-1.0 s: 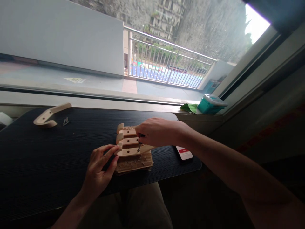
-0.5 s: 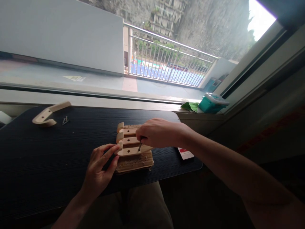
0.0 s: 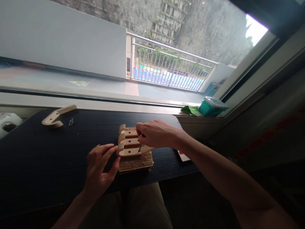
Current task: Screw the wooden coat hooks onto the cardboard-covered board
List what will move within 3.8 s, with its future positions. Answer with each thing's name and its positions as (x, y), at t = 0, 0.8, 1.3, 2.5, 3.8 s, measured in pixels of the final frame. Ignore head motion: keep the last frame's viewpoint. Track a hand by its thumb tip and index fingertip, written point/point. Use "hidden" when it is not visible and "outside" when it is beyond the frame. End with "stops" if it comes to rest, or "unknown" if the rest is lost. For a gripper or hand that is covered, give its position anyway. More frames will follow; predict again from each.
cardboard-covered board with wooden hooks: (135, 149) (136, 154) (136, 154) (135, 153) (140, 172)
black-handled screwdriver: (142, 140) (143, 138) (144, 143) (147, 145) (153, 153)
left hand: (117, 159)/(119, 149) (140, 173)/(143, 163) (130, 157)/(124, 149) (119, 125)/(126, 128) (131, 170)/(122, 168)
right hand: (141, 136)/(140, 135) (139, 135)/(141, 131) (141, 141)/(142, 137) (145, 143)/(147, 138) (151, 156)/(150, 151)

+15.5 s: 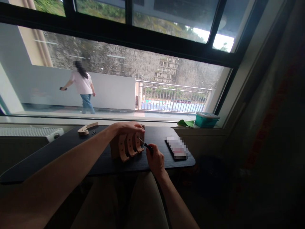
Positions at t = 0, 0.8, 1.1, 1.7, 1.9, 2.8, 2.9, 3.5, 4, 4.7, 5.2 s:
left hand: (144, 129)/(142, 126) (120, 146)/(120, 140) (118, 147)/(118, 141) (118, 147)/(119, 141) stops
right hand: (148, 149)/(149, 145) (148, 146)/(147, 142) (144, 148)/(143, 145) (144, 147)/(143, 145) (143, 147)/(142, 145) (143, 148)/(143, 146) (143, 147)/(142, 145) (145, 148)/(143, 146) (143, 147)/(144, 147) (144, 149)/(143, 148) (143, 149)/(144, 145)

